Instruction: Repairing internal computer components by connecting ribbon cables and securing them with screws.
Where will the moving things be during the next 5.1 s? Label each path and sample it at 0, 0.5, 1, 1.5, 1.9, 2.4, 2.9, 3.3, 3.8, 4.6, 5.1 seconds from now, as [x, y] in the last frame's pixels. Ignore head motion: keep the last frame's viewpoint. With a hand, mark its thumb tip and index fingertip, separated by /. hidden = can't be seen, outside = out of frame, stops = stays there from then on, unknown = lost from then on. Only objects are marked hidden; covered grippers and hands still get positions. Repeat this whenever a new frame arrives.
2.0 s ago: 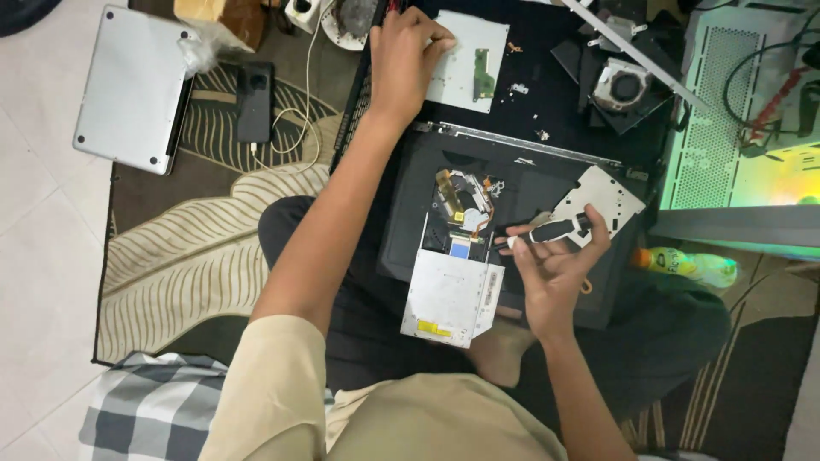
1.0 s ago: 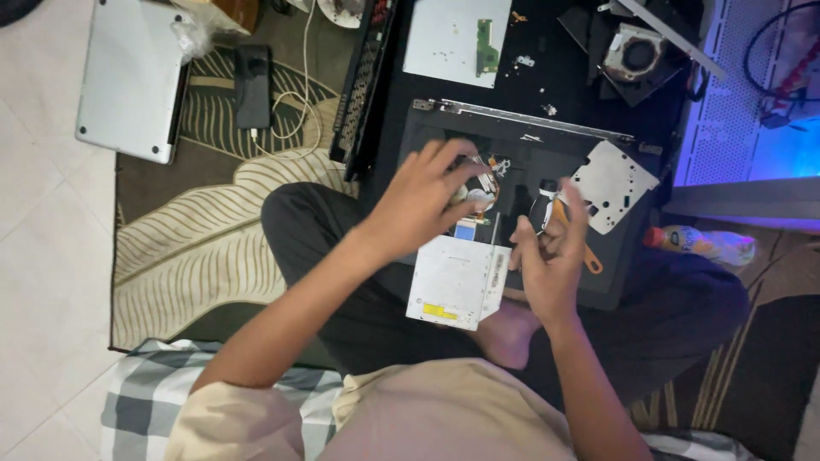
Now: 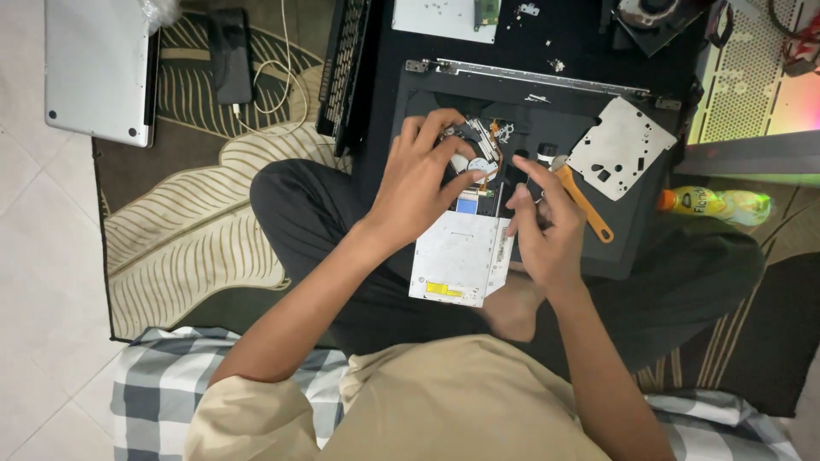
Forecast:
black and white screwdriver: [543, 164] [544, 163] [537, 171] [535, 168] [534, 169] [535, 170] [543, 184] [546, 200] [529, 206] stops
right hand: [527, 191]/[518, 162] [526, 192]/[515, 163] [514, 195]/[507, 170] [509, 195]/[508, 169] [512, 194]/[507, 168] [512, 193]/[507, 169] [524, 195]/[525, 171] [526, 208]/[528, 173] [525, 186]/[521, 160] [505, 169]/[504, 158] [497, 164]/[484, 141]

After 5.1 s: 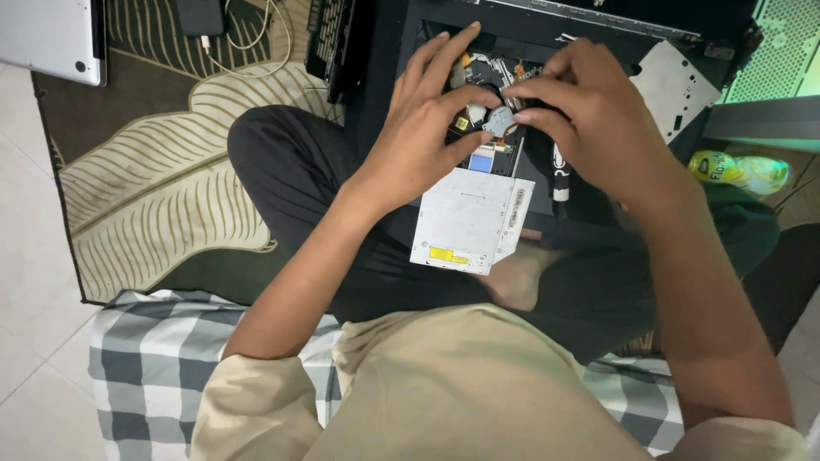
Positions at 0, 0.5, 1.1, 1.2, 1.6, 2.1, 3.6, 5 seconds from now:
silver spindle motor plate: [500, 122] [498, 120] [515, 126] [518, 126] [522, 131] [522, 134] [515, 128] [498, 122]
left hand: [486, 132]/[497, 108] [497, 141]/[485, 115] [500, 151]/[483, 134] [498, 152]/[477, 138] [499, 146]/[485, 142] [502, 148]/[487, 143] [501, 145]/[487, 141] [483, 89]/[473, 76]
right hand: [523, 115]/[511, 86] [503, 115]/[497, 109] [521, 126]/[514, 118] [527, 127]/[518, 119] [535, 133]/[529, 125] [536, 137]/[534, 129] [522, 137]/[518, 109] [502, 112]/[494, 96]

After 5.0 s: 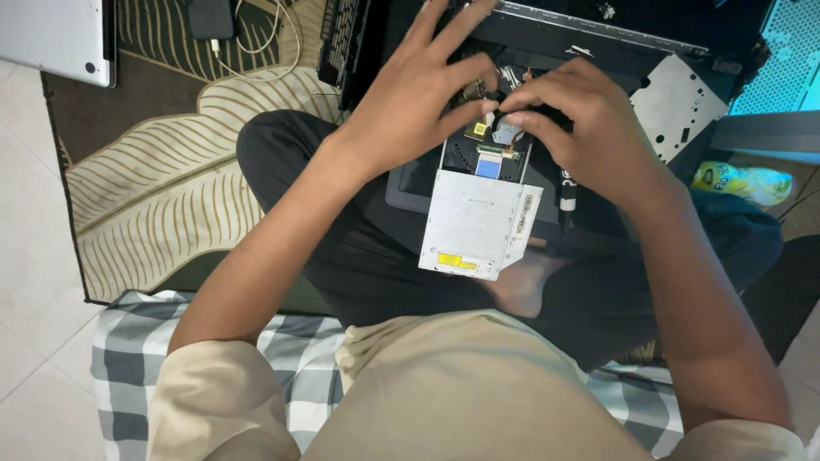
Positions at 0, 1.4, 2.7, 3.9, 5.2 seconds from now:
opened optical disc drive: [486, 182] [491, 179] [499, 166] stops
left hand: [494, 98]/[484, 85] [518, 144]/[497, 140] [517, 131]/[500, 127] [489, 112]/[492, 67] [491, 110]/[503, 76]
right hand: [513, 121]/[505, 105] [574, 102]/[567, 91] [554, 142]/[529, 125] [555, 140]/[526, 118] [547, 145]/[524, 127]

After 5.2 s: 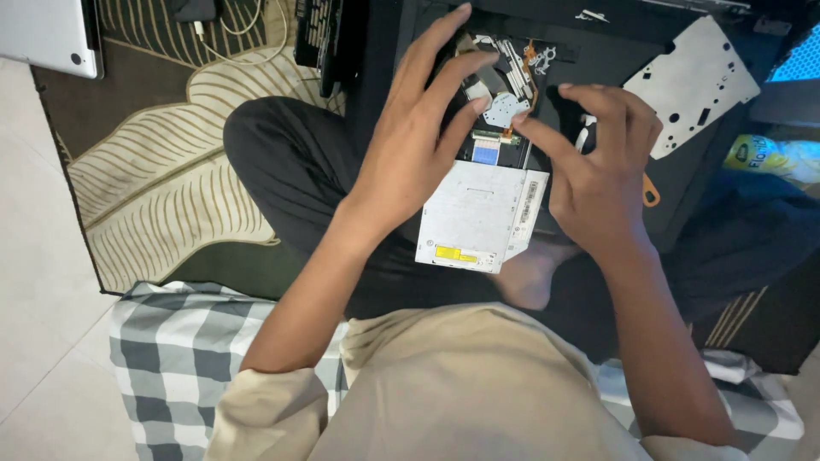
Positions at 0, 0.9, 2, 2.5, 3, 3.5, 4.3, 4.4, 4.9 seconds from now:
orange-handled brush: [648, 192] [648, 192] [648, 192] [648, 192] [648, 192] [625, 146] [657, 145] [635, 123] [477, 43]
orange ribbon cable: [484, 74] [484, 75] hidden hidden [450, 19] [466, 32] [439, 24] [439, 20] [425, 15]
left hand: [483, 99]/[496, 60] [463, 70]/[468, 58] unknown
right hand: [549, 134]/[523, 115] [545, 141]/[514, 127] [529, 148]/[520, 123] [546, 138]/[518, 125] [578, 146]/[520, 120] [644, 131]/[636, 117] [673, 160]/[684, 162] [650, 128]/[678, 135] [510, 58]/[471, 64]

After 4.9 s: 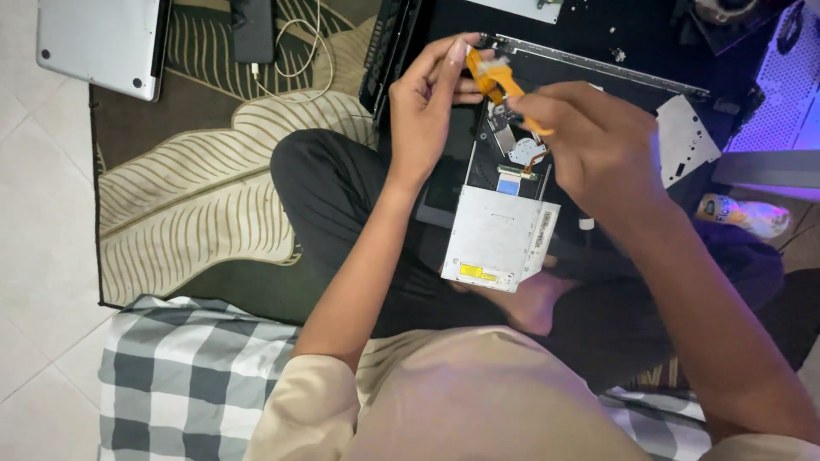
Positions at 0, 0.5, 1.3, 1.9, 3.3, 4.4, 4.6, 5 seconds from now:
orange-handled brush: [515, 93] [544, 99] [503, 159] [546, 99] [648, 222] [625, 198] stops
orange ribbon cable: [478, 69] [483, 73] [471, 71] [472, 70] [473, 60] [490, 129] stops
left hand: [459, 56]/[479, 40] [477, 66]/[474, 22] [506, 95]/[508, 53] [499, 93]/[507, 53] [490, 74]/[487, 27] [372, 337]/[367, 324] [404, 371]/[396, 359] [388, 365]/[383, 355]
right hand: [547, 104]/[518, 105] [559, 100]/[552, 87] [522, 158]/[504, 159] [571, 97]/[556, 89] [695, 230]/[696, 226] [512, 257]/[509, 245] [494, 247]/[505, 250] [505, 241]/[522, 250]

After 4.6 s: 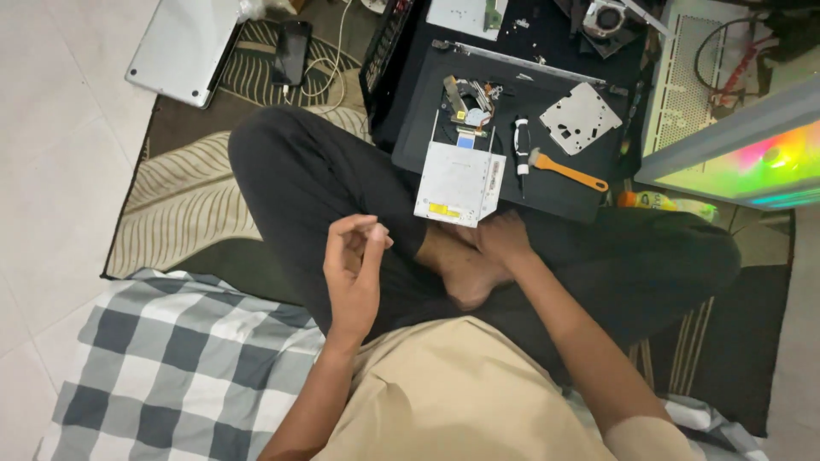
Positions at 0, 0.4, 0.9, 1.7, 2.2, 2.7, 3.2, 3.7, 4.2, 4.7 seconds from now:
opened optical disc drive: [463, 151] [463, 151] [463, 151] [463, 151] [463, 151] [463, 151] [474, 134] [476, 148] stops
left hand: [377, 231]/[373, 219] [366, 243]/[363, 232] [334, 214]/[330, 204] [527, 300]/[540, 272] [509, 260]/[526, 244] [489, 91]/[493, 58] [504, 71]/[504, 48] [505, 78]/[503, 57] stops
right hand: [473, 230]/[484, 238] [481, 219]/[496, 231] [504, 217]/[509, 224] [459, 240]/[497, 208] [468, 245]/[472, 229] [515, 212]/[508, 220] [541, 75]/[540, 65] [515, 81]/[517, 75] [512, 86]/[519, 83] [511, 84]/[517, 82]

